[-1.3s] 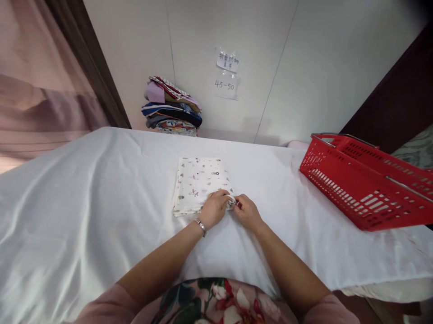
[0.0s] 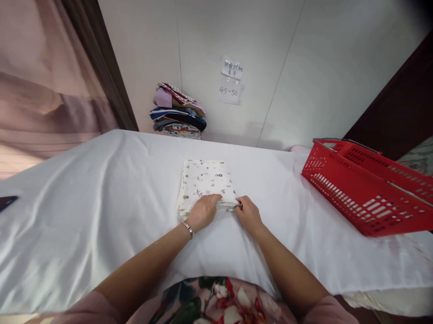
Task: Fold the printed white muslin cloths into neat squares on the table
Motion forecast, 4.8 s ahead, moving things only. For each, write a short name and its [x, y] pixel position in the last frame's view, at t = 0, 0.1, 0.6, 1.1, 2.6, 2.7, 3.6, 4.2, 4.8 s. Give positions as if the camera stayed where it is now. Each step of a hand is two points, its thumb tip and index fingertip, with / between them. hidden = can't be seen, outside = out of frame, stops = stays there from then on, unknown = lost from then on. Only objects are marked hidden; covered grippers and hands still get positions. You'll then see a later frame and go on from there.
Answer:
left hand: [212, 206]/[223, 200] [209, 207]/[221, 198] [196, 210]/[208, 204] [180, 216]/[193, 207] [197, 187]/[196, 178] stops
right hand: [240, 207]/[236, 203] [240, 207]/[235, 201] [239, 208]/[232, 206] [237, 210]/[232, 208] [207, 201]/[207, 192] [208, 188]/[210, 180] [192, 172]/[194, 165] [193, 175]/[190, 170] [187, 173]/[186, 166]

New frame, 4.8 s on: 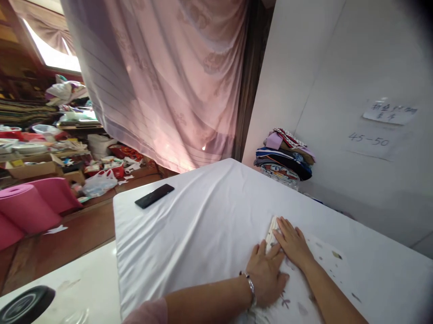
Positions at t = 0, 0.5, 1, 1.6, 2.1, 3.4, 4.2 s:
folded white printed muslin cloth: [308, 283] [308, 283] [303, 286] [327, 314] [332, 320] [345, 319] [349, 323]
left hand: [290, 278]/[288, 253] [285, 271]/[286, 253] [285, 266]/[287, 254] [303, 302]/[307, 293] [289, 278]/[299, 278] [279, 230]/[287, 227] [278, 237]/[292, 242]
right hand: [276, 234]/[276, 220] [306, 246]/[308, 234] outside/[366, 314] outside/[385, 318] [295, 303]/[293, 293] outside outside

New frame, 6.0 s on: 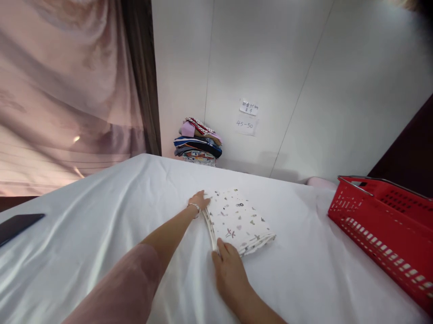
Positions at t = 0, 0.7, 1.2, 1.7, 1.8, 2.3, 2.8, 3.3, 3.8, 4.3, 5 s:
folded white printed muslin cloth: [235, 219] [232, 241] [233, 241] [231, 241] [231, 243] [233, 244] [235, 244] [234, 244] [233, 206] [233, 209] [237, 208]
left hand: [208, 199]/[204, 191] [197, 233]/[196, 226] [213, 238]/[214, 223] unknown
right hand: [219, 263]/[214, 257] [256, 292]/[241, 287] [238, 291]/[237, 259] [268, 250]/[276, 233] [267, 248]/[275, 229] [254, 234]/[254, 217] [252, 228]/[252, 219] [253, 223]/[252, 214] [252, 207]/[255, 207] [257, 212]/[259, 208] [228, 241]/[223, 223]

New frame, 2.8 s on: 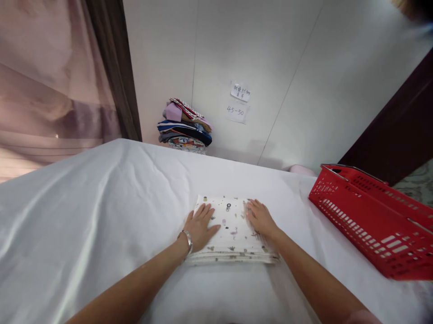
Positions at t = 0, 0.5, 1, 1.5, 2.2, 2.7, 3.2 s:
folded white printed muslin cloth: [231, 229] [230, 229] [227, 194] [228, 197] [231, 195] stops
left hand: [218, 225]/[214, 209] [203, 219]/[194, 206] [205, 173]/[203, 161] [216, 207]/[218, 199] [206, 177]/[197, 179] [203, 178]/[198, 180] [214, 187]/[211, 181]
right hand: [247, 213]/[246, 204] [246, 209]/[245, 201] [247, 194]/[248, 194] [250, 198]/[251, 195] [225, 227]/[220, 210] [223, 231]/[214, 215] [223, 231]/[215, 215]

